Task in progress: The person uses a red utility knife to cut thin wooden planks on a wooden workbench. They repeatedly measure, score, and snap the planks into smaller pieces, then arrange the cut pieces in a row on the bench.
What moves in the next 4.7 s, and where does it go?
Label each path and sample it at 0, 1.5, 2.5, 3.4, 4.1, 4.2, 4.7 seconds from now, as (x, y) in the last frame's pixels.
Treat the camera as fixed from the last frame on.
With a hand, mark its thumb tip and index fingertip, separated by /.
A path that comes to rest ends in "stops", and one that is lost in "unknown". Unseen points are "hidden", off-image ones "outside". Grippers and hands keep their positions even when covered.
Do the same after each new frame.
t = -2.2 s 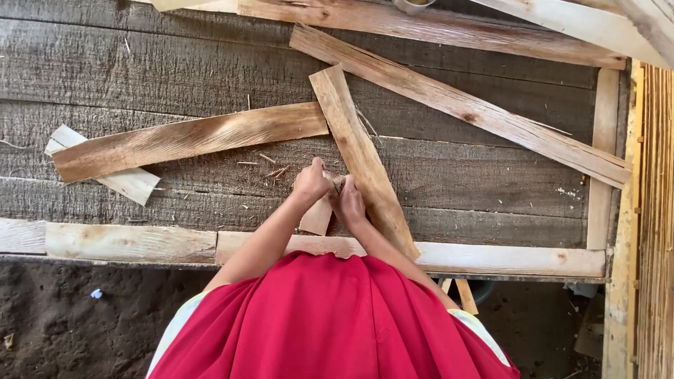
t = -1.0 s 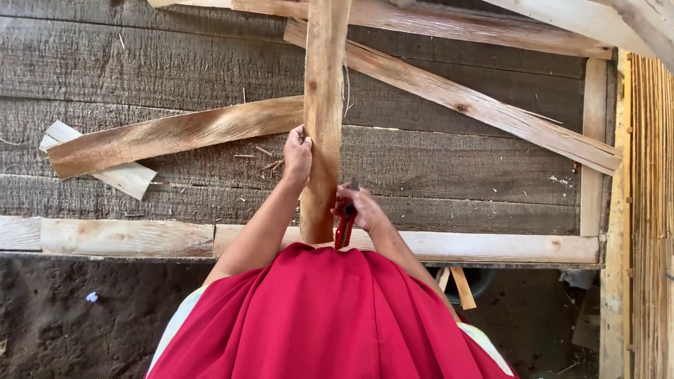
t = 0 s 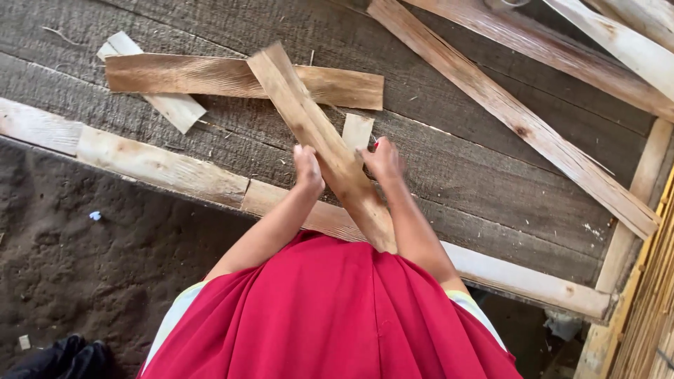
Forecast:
red utility knife: (375, 146) (424, 163) (351, 142) (375, 151) (357, 141) (355, 141) (352, 144)
tan wooden plank: (326, 149) (384, 185) (374, 183) (372, 185) stops
small pale rectangular wood piece: (357, 135) (405, 137) (394, 139) stops
left hand: (315, 149)/(311, 144) (361, 175)/(356, 186) (352, 176)/(329, 136) (347, 168)/(330, 135) (343, 169)/(328, 134) (340, 165)/(330, 135) (339, 164)/(331, 135)
right hand: (361, 151)/(376, 150) (409, 146)/(405, 141) (351, 150)/(356, 148) (375, 159)/(378, 159) (358, 149)/(361, 150) stops

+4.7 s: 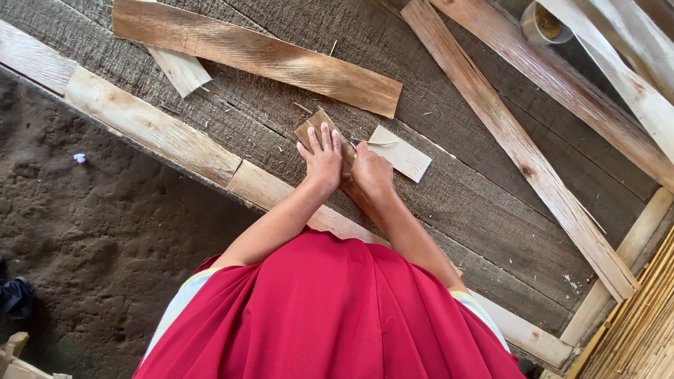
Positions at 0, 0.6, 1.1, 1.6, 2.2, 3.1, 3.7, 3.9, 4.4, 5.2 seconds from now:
red utility knife: (355, 148) (363, 153) (355, 146) (371, 165) (385, 173) (363, 157) (368, 159) stops
left hand: (337, 165)/(335, 134) (345, 173)/(333, 134) (341, 162)/(335, 133) (336, 161)/(334, 133) (350, 178)/(333, 134) (335, 156)/(333, 131) (333, 155)/(334, 132) (332, 154)/(333, 133) (332, 156)/(334, 133) (353, 170)/(334, 136)
right hand: (356, 158)/(359, 159) (366, 163)/(367, 162) (354, 156)/(358, 157) (372, 174)/(374, 175) (387, 180)/(389, 178) (361, 165)/(367, 164) (368, 167)/(372, 167) stops

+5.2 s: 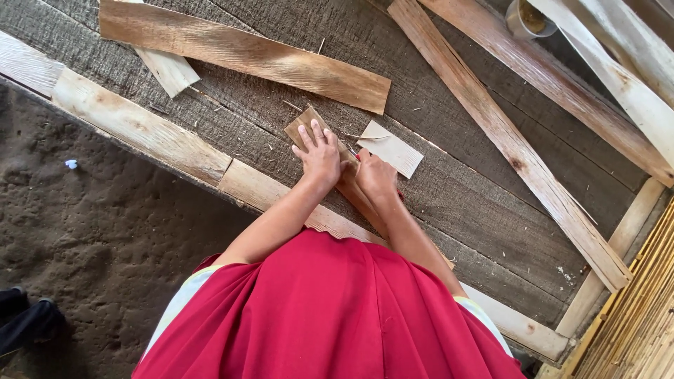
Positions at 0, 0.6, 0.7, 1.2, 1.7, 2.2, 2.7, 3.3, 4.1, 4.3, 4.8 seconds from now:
red utility knife: (358, 158) (383, 175) (375, 162) (325, 111) (324, 113) (349, 132) (398, 142) (383, 182) (435, 142) (436, 139) (442, 138)
tan wooden plank: (360, 194) (367, 191) (366, 191) (352, 187) (349, 184) (359, 185) (370, 189) (381, 164) stops
small pale rectangular wood piece: (391, 148) (391, 148) (391, 148) (391, 148) (391, 148) (391, 148) (406, 134) (424, 129) stops
left hand: (346, 167)/(326, 133) (350, 166)/(327, 131) (345, 163)/(327, 131) (338, 166)/(320, 129) (336, 166)/(319, 128) (338, 167)/(322, 127) (333, 188)/(346, 151) (354, 186)/(375, 158) (367, 182)/(382, 160) stops
right hand: (359, 165)/(362, 165) (381, 182)/(387, 183) (373, 169)/(379, 169) (327, 117)/(328, 113) (322, 122)/(328, 116) (350, 141)/(352, 140) (395, 155)/(401, 141) (380, 189)/(389, 165) (424, 157)/(447, 135) (425, 154)/(441, 141) (430, 157)/(445, 142)

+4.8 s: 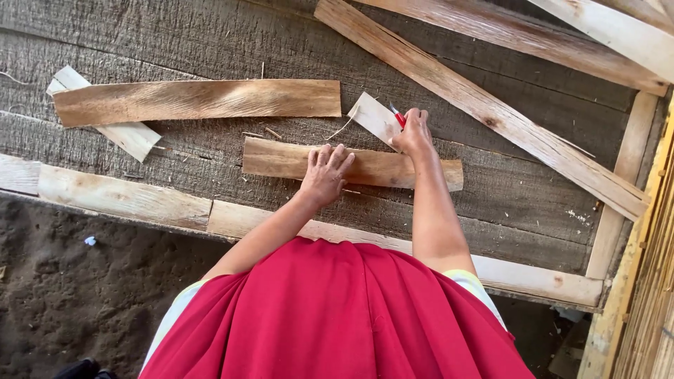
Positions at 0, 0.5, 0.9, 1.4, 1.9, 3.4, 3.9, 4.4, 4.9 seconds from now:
red utility knife: (401, 120) (406, 156) (384, 182) (404, 189) (387, 188) (387, 169) (386, 168) (381, 167) (380, 169)
small pale rectangular wood piece: (379, 121) (381, 137) (366, 166) stops
left hand: (344, 184)/(352, 157) (347, 166)/(346, 141) (363, 188)/(363, 158) (362, 190)/(368, 163) stops
right hand: (397, 143)/(406, 124) (391, 164)/(396, 157) (369, 184)/(376, 181) (388, 192)/(403, 182) (376, 187)/(386, 183) (377, 185)/(388, 171) (377, 184)/(389, 168) (373, 175)/(385, 168) (372, 180)/(385, 170)

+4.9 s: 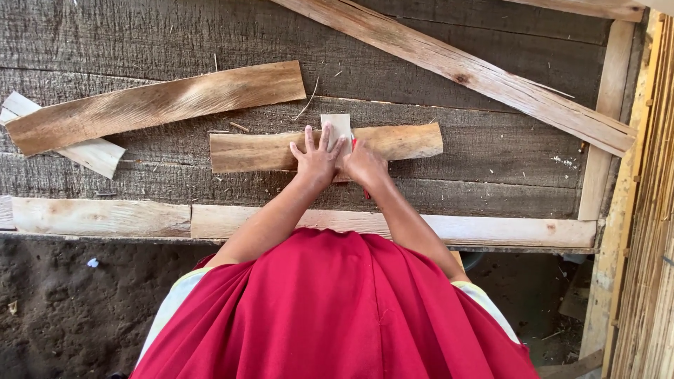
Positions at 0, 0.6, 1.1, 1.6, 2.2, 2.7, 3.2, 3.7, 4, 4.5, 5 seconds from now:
red utility knife: (355, 146) (361, 181) (355, 145) (358, 169) (356, 146) (354, 139) (358, 173) (357, 142) (354, 141) (356, 145) (363, 174)
tan wooden plank: (327, 147) (326, 148) (325, 149) (325, 148) (326, 148) (325, 148) (326, 148) (326, 148) (327, 147) (327, 148) (282, 152)
right hand: (348, 160)/(360, 147) (356, 183)/(364, 181) (346, 151)/(355, 148) (348, 177)/(359, 174) (348, 153)/(359, 147) (346, 150)/(357, 142) (351, 180)/(361, 178) (349, 153)/(358, 149) (345, 151)/(356, 148) (345, 156)/(357, 146) (352, 179)/(363, 178)

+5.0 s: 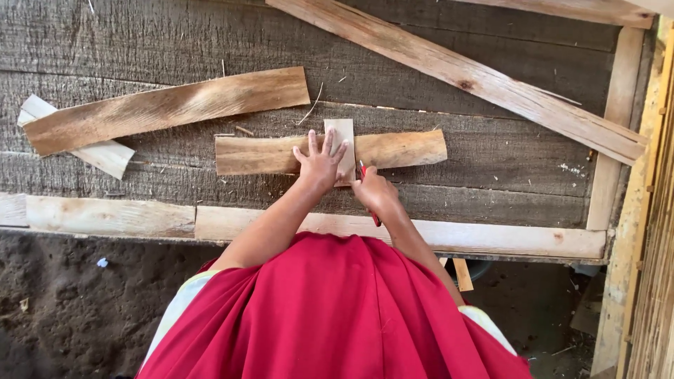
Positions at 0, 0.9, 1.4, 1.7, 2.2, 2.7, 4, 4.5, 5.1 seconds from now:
red utility knife: (365, 177) (386, 139) (371, 135) (386, 138) (350, 143) (284, 145) (183, 72) (262, 143) (387, 162)
tan wooden plank: (286, 155) (284, 153) (296, 159) (307, 161) (264, 160) (191, 156) (97, 149) stops
small pale rectangular wood piece: (340, 152) (377, 131) (379, 129) (379, 129) (379, 129) (379, 129) (379, 129) (379, 129) (385, 134)
long warped brown plank: (168, 107) (168, 107) (168, 107) (168, 107) (168, 107) (168, 107) (154, 86) (213, 128) (242, 140)
left hand: (341, 176)/(345, 146) (316, 167)/(306, 136) (262, 145)/(213, 135) (248, 140)/(249, 145) (192, 128)/(205, 136) (136, 130)/(107, 118) (140, 130)/(133, 108) (188, 131)/(206, 132) (225, 150)/(232, 148)
right hand: (354, 181)/(365, 181) (375, 152)/(382, 143) (352, 153)/(359, 139) (358, 146)/(373, 132) (329, 141)/(341, 136) (261, 142)/(274, 136) (186, 81)/(181, 76) (261, 148)/(255, 139) (370, 173)/(394, 167)

